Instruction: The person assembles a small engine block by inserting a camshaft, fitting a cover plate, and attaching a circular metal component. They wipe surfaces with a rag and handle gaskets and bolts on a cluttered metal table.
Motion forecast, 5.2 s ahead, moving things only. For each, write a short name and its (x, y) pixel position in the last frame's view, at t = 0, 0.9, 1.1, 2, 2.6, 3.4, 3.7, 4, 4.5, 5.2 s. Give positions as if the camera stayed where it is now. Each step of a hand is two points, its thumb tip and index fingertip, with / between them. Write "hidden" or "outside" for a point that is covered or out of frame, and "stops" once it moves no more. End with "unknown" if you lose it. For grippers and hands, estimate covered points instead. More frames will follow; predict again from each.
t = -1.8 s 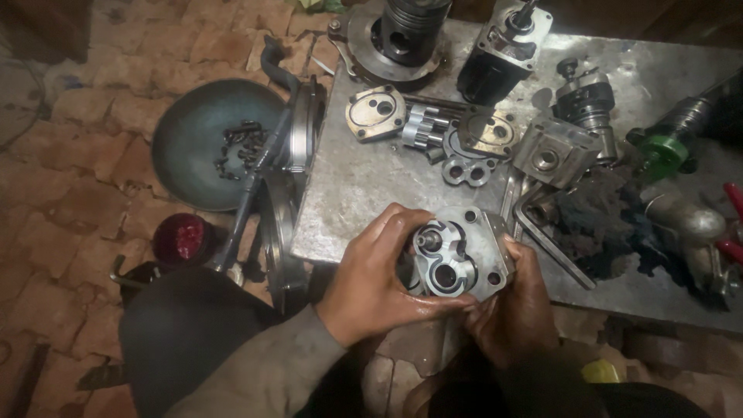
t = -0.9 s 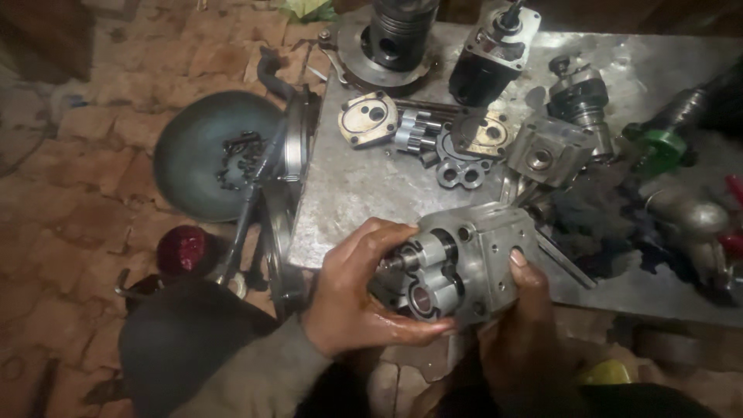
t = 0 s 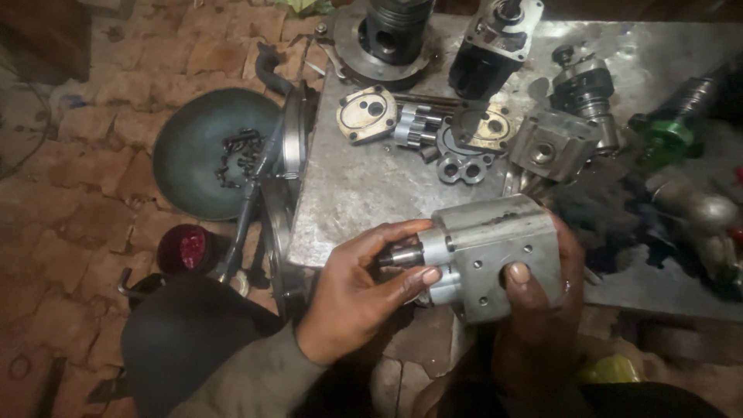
silver metal pump housing: (499, 258) (451, 260) (437, 235) (429, 266) (416, 261) (399, 229) (394, 223) (381, 223) (384, 218) (378, 219)
gear shaft and bushing assembly: (427, 262) (438, 263) (426, 211) (420, 275) (410, 264) (394, 224) (398, 218) (387, 219) (396, 212) (381, 215)
large L-shaped hex key: (539, 242) (539, 242) (539, 242) (539, 242) (539, 242) (526, 225) (534, 204) (391, 211) (330, 237) (369, 210)
left hand: (433, 278)/(432, 231) (392, 250)/(423, 199) (394, 236)/(426, 219) (382, 247)/(400, 211) (368, 226)/(405, 207) (352, 206)/(389, 198) (347, 207)/(373, 195) (342, 211)/(352, 192) (339, 210)/(347, 195) (334, 206)/(348, 190)
right hand: (517, 274)/(534, 217) (509, 238)/(456, 224) (491, 226)/(418, 234) (449, 285)/(460, 225) (446, 268)/(447, 219) (536, 255)/(563, 247) (528, 247)/(542, 230) (431, 277)/(430, 223) (407, 296)/(371, 249) (425, 269)/(411, 220)

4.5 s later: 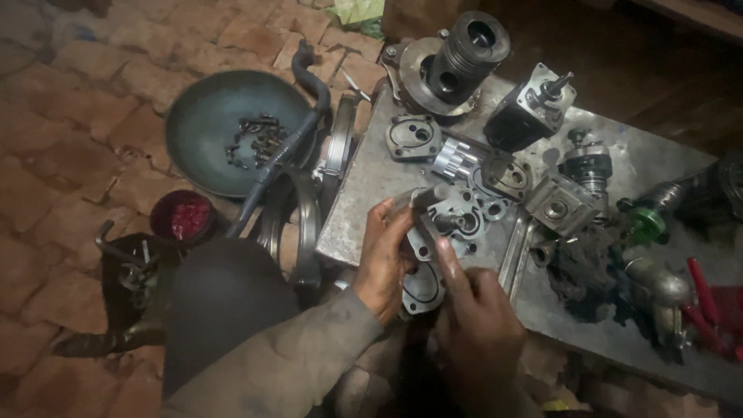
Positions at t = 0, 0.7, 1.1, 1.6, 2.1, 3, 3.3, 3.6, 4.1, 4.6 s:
silver metal pump housing: (441, 225) (437, 225) (434, 223) (433, 224) (435, 225) (433, 222) (435, 225) (423, 223) (394, 209) (381, 206)
gear shaft and bushing assembly: (454, 222) (441, 221) (437, 220) (434, 220) (438, 223) (434, 222) (436, 225) (418, 220) (443, 237) (431, 230)
large L-shaped hex key: (428, 228) (471, 212) (468, 218) (460, 218) (455, 228) (476, 227) (480, 231) (527, 227) (592, 249) (496, 241)
left hand: (411, 208)/(402, 197) (410, 203)/(405, 193) (406, 203)/(403, 193) (404, 203)/(404, 191) (407, 205)/(411, 193) (410, 208)/(416, 193) (411, 210)/(419, 196) (382, 204)/(416, 200) (361, 206)/(432, 198) (354, 206)/(415, 201)
right hand: (460, 297)/(445, 248) (482, 276)/(488, 230) (478, 273)/(483, 232) (475, 281)/(477, 239) (473, 287)/(471, 244) (493, 290)/(493, 254) (497, 287)/(494, 259) (521, 278)/(540, 251) (553, 293)/(551, 267) (475, 294)/(465, 274)

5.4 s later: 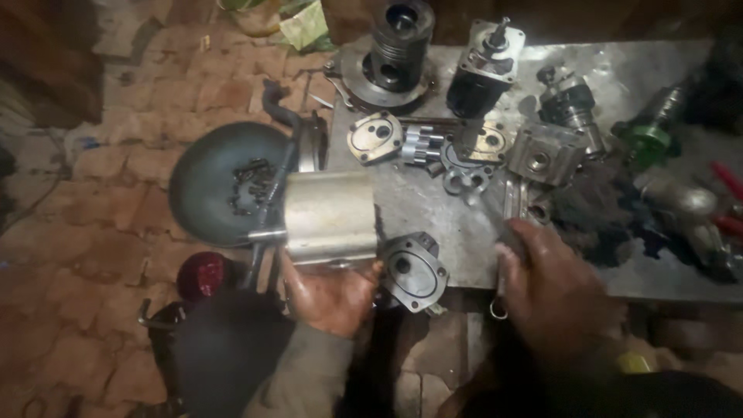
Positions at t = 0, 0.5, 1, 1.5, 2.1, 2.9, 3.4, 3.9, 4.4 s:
silver metal pump housing: (331, 217) (353, 233) (393, 305) (479, 296) (514, 251) (450, 274) (540, 270) (577, 280) (572, 253)
gear shaft and bushing assembly: (267, 236) (299, 244) (389, 327) (474, 310) (460, 252) (401, 291) (460, 280) (497, 279) (485, 253)
large L-shaped hex key: (497, 221) (529, 219) (537, 249) stops
flanged metal cover plate: (412, 273) (412, 273) (412, 273) (412, 273) (415, 289) hidden hidden hidden (417, 360)
left hand: (279, 241)/(327, 207) (284, 240)/(317, 216) (380, 297)/(403, 245) (400, 241)/(392, 191) (416, 328)/(413, 237) (407, 304)/(391, 301) outside/(449, 402) outside/(461, 417) (408, 367)/(405, 366)
right hand: (502, 256)/(512, 232) (529, 241)/(543, 217) (465, 255)/(411, 278) (537, 271)/(485, 263) (538, 249)/(518, 223) (454, 293)/(468, 244) (538, 303)/(577, 243) (578, 298)/(623, 241) (584, 268)/(607, 201)

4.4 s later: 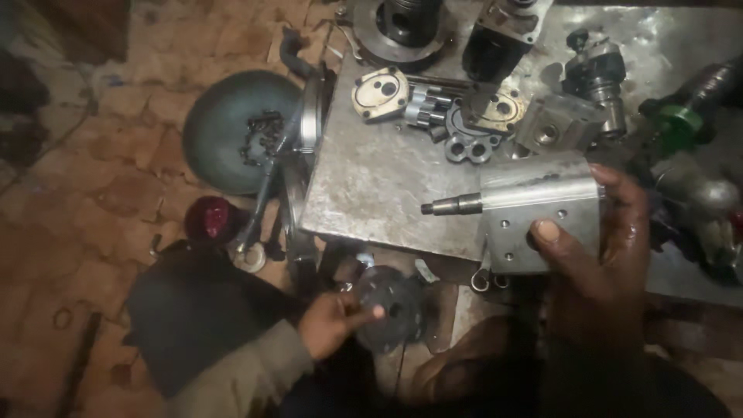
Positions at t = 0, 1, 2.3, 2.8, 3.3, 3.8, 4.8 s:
silver metal pump housing: (540, 215) (467, 214) (394, 265) (382, 275) (427, 293) (422, 285) (408, 283)
gear shaft and bushing assembly: (453, 206) (412, 216) (398, 270) (401, 272) (465, 301) (460, 292) (443, 292)
flanged metal cover plate: (389, 309) (401, 238) (366, 264) (316, 268) (330, 280) (334, 283) (311, 278)
left hand: (379, 314)/(378, 314) (364, 236)/(427, 247) (375, 279)/(418, 264) (338, 282)/(384, 266) (358, 291)/(387, 261) (361, 273)/(379, 247) (337, 269)/(372, 238)
right hand: (546, 230)/(590, 165) (462, 236)/(499, 178) (392, 302)/(380, 255) (403, 312)/(386, 233) (406, 343)/(452, 243) (400, 327)/(451, 239) (398, 304)/(443, 236)

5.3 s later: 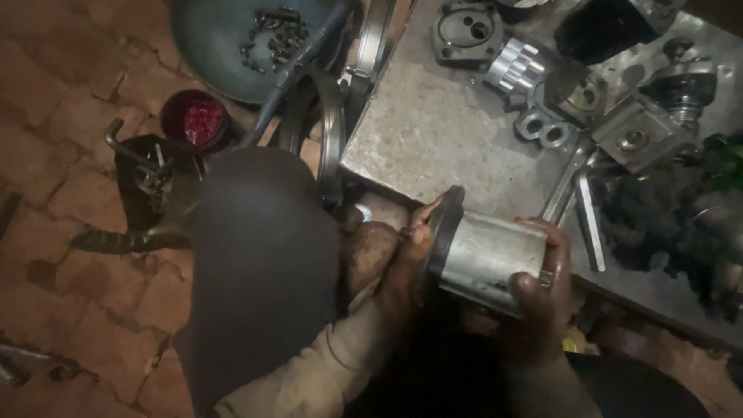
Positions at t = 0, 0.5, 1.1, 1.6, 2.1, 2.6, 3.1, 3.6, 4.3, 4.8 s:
silver metal pump housing: (493, 262) (480, 241) (491, 238) (484, 235) (469, 248) (458, 249) (464, 237) (465, 251) (470, 239) (495, 227)
gear shaft and bushing assembly: (546, 280) (511, 243) (539, 218) hidden hidden hidden (495, 233) (477, 249) (478, 251) (506, 227)
flanged metal cover plate: (442, 240) (420, 225) (435, 233) (434, 221) (421, 225) (413, 219) (415, 233) (432, 218) (444, 207) (451, 209)
left hand: (422, 229)/(457, 195) (395, 197)/(466, 191) (418, 213)/(487, 211) (412, 200)/(464, 185) (407, 199)/(452, 197) (391, 198)/(452, 194) (430, 238)/(480, 228) (463, 215)/(494, 210) (451, 231)/(480, 225) (453, 236)/(481, 233)
right hand: (520, 265)/(526, 218) (540, 231)/(548, 169) (512, 232)/(521, 181) (554, 196)/(515, 182) (584, 206)/(542, 177) (484, 242)/(516, 201) (443, 259)/(496, 183) (453, 296)/(481, 203) (451, 277)/(473, 195) (493, 275)/(537, 178)

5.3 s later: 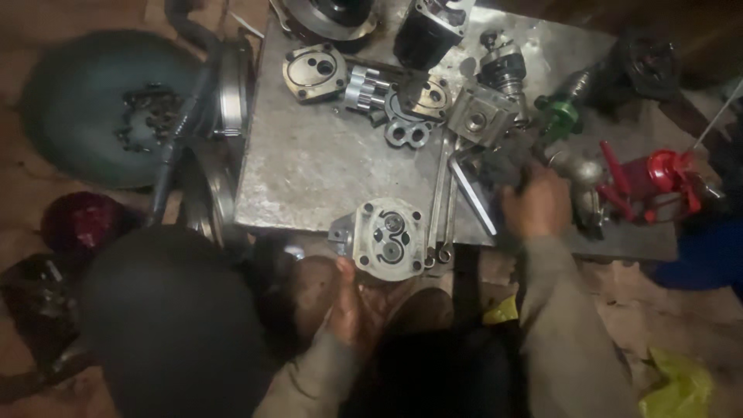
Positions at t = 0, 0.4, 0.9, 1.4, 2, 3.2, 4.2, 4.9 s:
silver metal pump housing: (385, 239) (388, 238) (391, 236) (390, 270) (403, 271) (400, 261) (380, 260) (382, 227)
gear shaft and bushing assembly: (392, 237) (393, 238) (395, 239) (397, 274) (411, 281) (403, 263) (384, 261) (383, 222)
flanged metal cover plate: (342, 236) (344, 236) (346, 236) (372, 233) (393, 233) (379, 227) (363, 221) (353, 273)
dark greasy rag: (518, 176) (376, 241) (401, 172) (436, 261) (440, 281) (455, 283) (528, 198) (528, 198)
left hand: (373, 261)/(405, 248) (366, 260)/(400, 248) (358, 266)/(392, 255) (345, 261)/(388, 234) (360, 253)/(412, 241) (349, 255)/(392, 237) (329, 246)/(378, 234) (338, 239)/(335, 226)
right hand: (500, 189)/(533, 158) (376, 255)/(397, 209) (399, 188)/(410, 167) (444, 268)/(447, 255) (459, 304)/(463, 281) (491, 302)/(489, 284) (373, 309)/(404, 207) (351, 261)/(424, 212)

